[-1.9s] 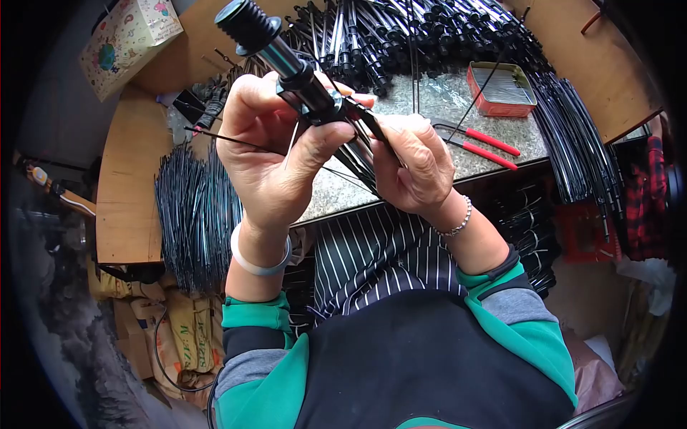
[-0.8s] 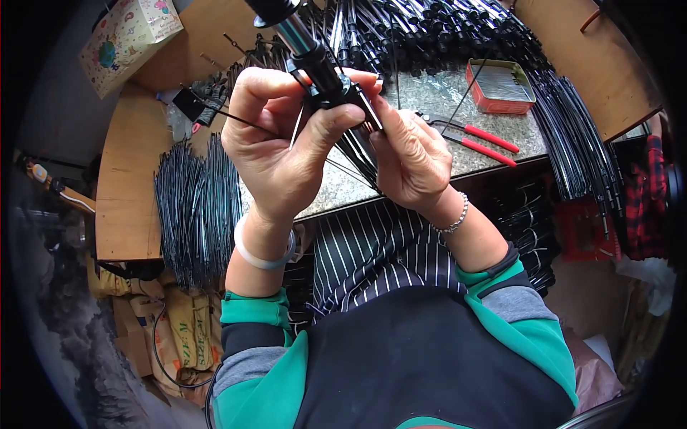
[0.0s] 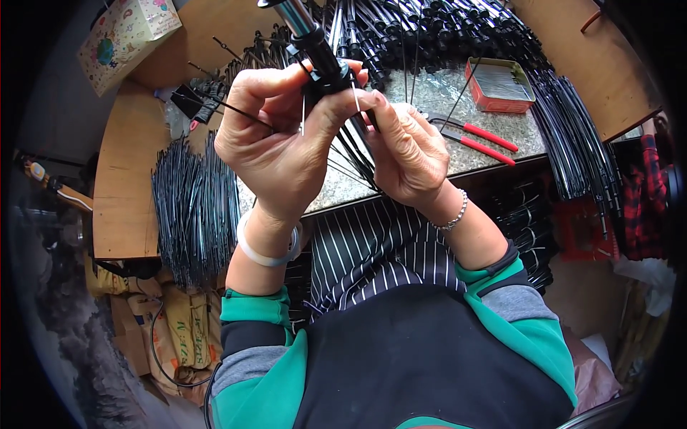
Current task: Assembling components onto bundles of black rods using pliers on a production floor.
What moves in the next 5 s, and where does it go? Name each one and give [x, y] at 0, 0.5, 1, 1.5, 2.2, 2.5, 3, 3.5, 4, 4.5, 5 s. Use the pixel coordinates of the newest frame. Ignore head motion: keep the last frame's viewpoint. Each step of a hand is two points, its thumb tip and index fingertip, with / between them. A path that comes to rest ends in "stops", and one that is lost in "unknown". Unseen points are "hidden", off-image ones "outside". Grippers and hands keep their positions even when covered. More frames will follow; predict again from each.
black umbrella frame with ribbed-end shaft: [335, 86] [356, 90] [315, 133] [309, 134] [315, 128] [315, 124] [307, 114] [313, 115] [288, 155] [298, 223] [323, 247]
left hand: [356, 98]/[305, 67] [372, 97]/[323, 57] [289, 145]/[212, 60] [302, 162]/[279, 78] [318, 154]/[304, 96] [319, 142]/[304, 87] [285, 121]/[285, 46] [334, 117]/[310, 60] [327, 149]/[337, 104] [322, 218]/[333, 195] [348, 249]/[344, 223]
right hand: [364, 128]/[368, 93] [365, 131]/[372, 86] [332, 155]/[310, 111] [358, 158]/[337, 134] [332, 176]/[336, 154] [336, 173]/[339, 149] [336, 157]/[342, 141] [340, 165]/[354, 145] [346, 201]/[350, 183] [344, 244]/[343, 239] [327, 257]/[329, 244]

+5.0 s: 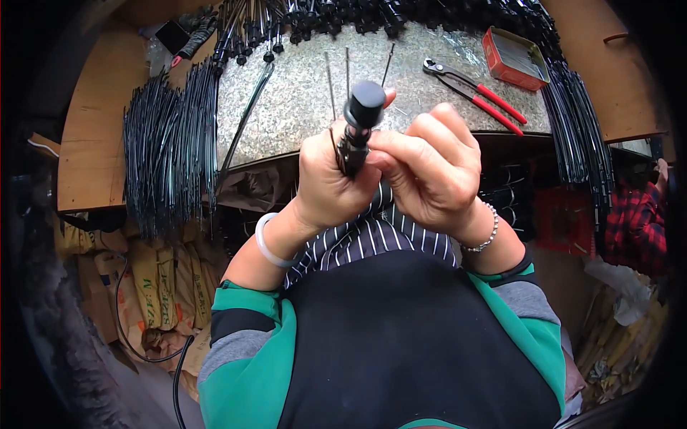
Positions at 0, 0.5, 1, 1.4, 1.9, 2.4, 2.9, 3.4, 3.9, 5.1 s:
black umbrella frame with ribbed-end shaft: [354, 145] [273, 136] [295, 116] [290, 123] [295, 134] [310, 130] [322, 126] [278, 115] [541, 175] hidden
red-handled pliers: [476, 93] [463, 88] [423, 118] [405, 136] [392, 185] [396, 170] [401, 150] [450, 73] [565, 101] [435, 93]
left hand: [389, 155]/[384, 120] [312, 119]/[327, 98] [323, 102]/[336, 85] [322, 111]/[336, 94] [329, 131]/[341, 100] [347, 127]/[353, 101] [353, 129]/[364, 103] [310, 101]/[328, 54] [554, 217]/[579, 212] [159, 133]/[144, 139]
right hand: [367, 155]/[371, 135] [469, 103]/[479, 96] [440, 146]/[434, 114] [430, 174]/[443, 160] [419, 258]/[398, 228] [408, 206]/[397, 144] [419, 174]/[412, 149] [462, 103]/[470, 84] [535, 108]/[479, 125] [412, 118]/[414, 83]

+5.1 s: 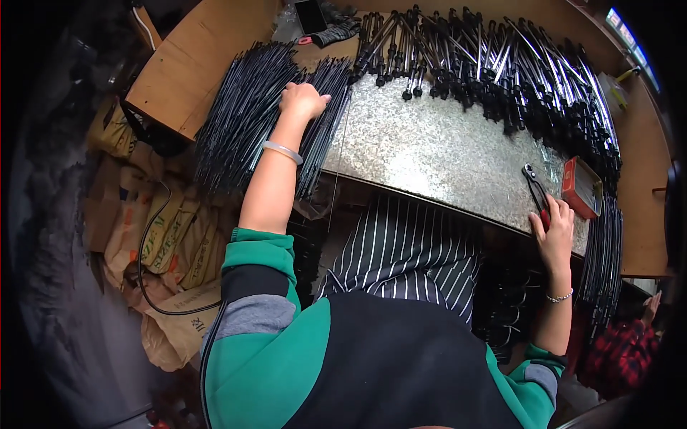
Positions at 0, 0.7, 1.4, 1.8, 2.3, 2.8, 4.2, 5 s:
red-handled pliers: [539, 197] [558, 204] [562, 210] stops
bundle of thin black umbrella ribs: hidden [307, 73] [292, 51] [291, 35] [446, 11] [592, 153] [553, 215] [559, 153]
left hand: [328, 99]/[301, 92] [308, 89]/[291, 80] [298, 62]/[280, 63] [294, 51]/[277, 55] [485, 6]/[475, 18] [521, 186]/[519, 167] [500, 352]/[497, 339] [558, 92]/[572, 76]
right hand: [540, 214]/[550, 195] [539, 202]/[554, 182] [495, 195]/[507, 171] [500, 194]/[512, 173] [487, 141]/[564, 57] [590, 150]/[580, 140] [544, 276]/[536, 260] [556, 263]/[549, 251]

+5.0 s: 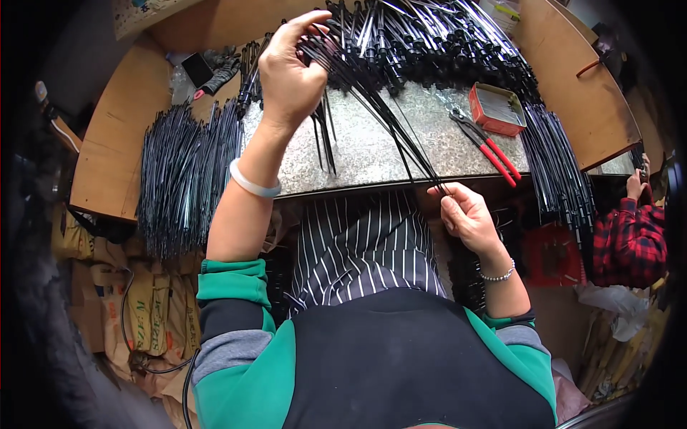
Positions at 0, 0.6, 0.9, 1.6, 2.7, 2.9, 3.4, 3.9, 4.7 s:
bundle of thin black umbrella ribs: [360, 91] [282, 52] [237, 49] [342, 119] [438, 123] [443, 145] [439, 136] [432, 119] [444, 129]
left hand: [324, 39]/[325, 15] [222, 10]/outside [182, 14]/[171, 6] [322, 55]/[308, 21] [451, 67]/[461, 76] [449, 119]/[453, 123] [444, 130]/[451, 115] [432, 126]/[457, 122] [445, 132]/[467, 131]
right hand: [442, 198]/[431, 190] [490, 163]/[486, 169] [514, 173]/[508, 178] [457, 222]/[443, 218] [466, 205]/[459, 200] [442, 196]/[442, 193] [431, 132]/[428, 122] [453, 114]/[449, 106] [480, 128]/[478, 121]

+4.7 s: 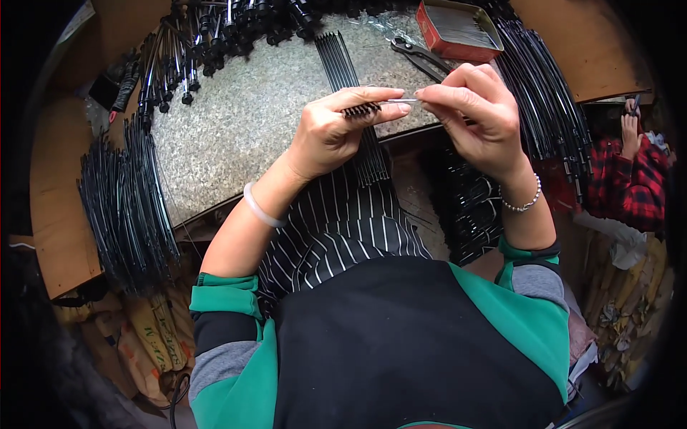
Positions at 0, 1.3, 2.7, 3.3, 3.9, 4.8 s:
bundle of thin black umbrella ribs: [357, 113] [356, 118] [360, 120] [362, 185] [319, 273] [319, 252]
thin silver wire: [399, 101] [384, 110] [360, 158] [404, 261] [295, 366] [286, 346]
thin silver wire: hidden [382, 120] [363, 166] [372, 158] [379, 153] [366, 150]
left hand: [364, 114]/[405, 109] [369, 120]/[403, 119] [375, 164]/[378, 132] [343, 287]/[403, 183] [344, 314]/[349, 274] [334, 292]/[343, 257]
right hand: [433, 101]/[426, 91] [410, 115]/[404, 107] [387, 157]/[384, 149] [442, 128]/[441, 117] [404, 164]/[400, 157] [392, 162]/[386, 157]

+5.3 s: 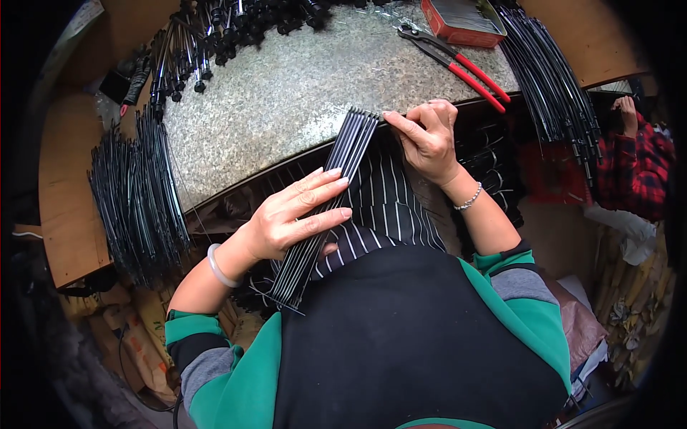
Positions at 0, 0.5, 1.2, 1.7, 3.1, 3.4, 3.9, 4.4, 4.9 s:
bundle of thin black umbrella ribs: [325, 202] [295, 217] [221, 257] [207, 171] [281, 210] [266, 213] [226, 199] [222, 195] [238, 188]
metal umbrella shaft with black notched cap: hidden hidden hidden [98, 100] [148, 301] [149, 290] [155, 269] [163, 261] [175, 250]
thin silver wire: [279, 301] hidden hidden [223, 285] hidden hidden hidden hidden hidden
thin silver wire: [371, 114] [368, 112] [187, 256] [176, 101] [232, 118] [227, 107] [166, 109] [165, 105] [179, 124]
right hand: [400, 127]/[388, 117] [399, 125]/[384, 114] [270, 309]/[226, 232] [202, 239]/[201, 223] [258, 255]/[250, 235] [249, 268]/[245, 237] [215, 256]/[226, 231] [211, 248]/[228, 231] [218, 227]/[224, 189]

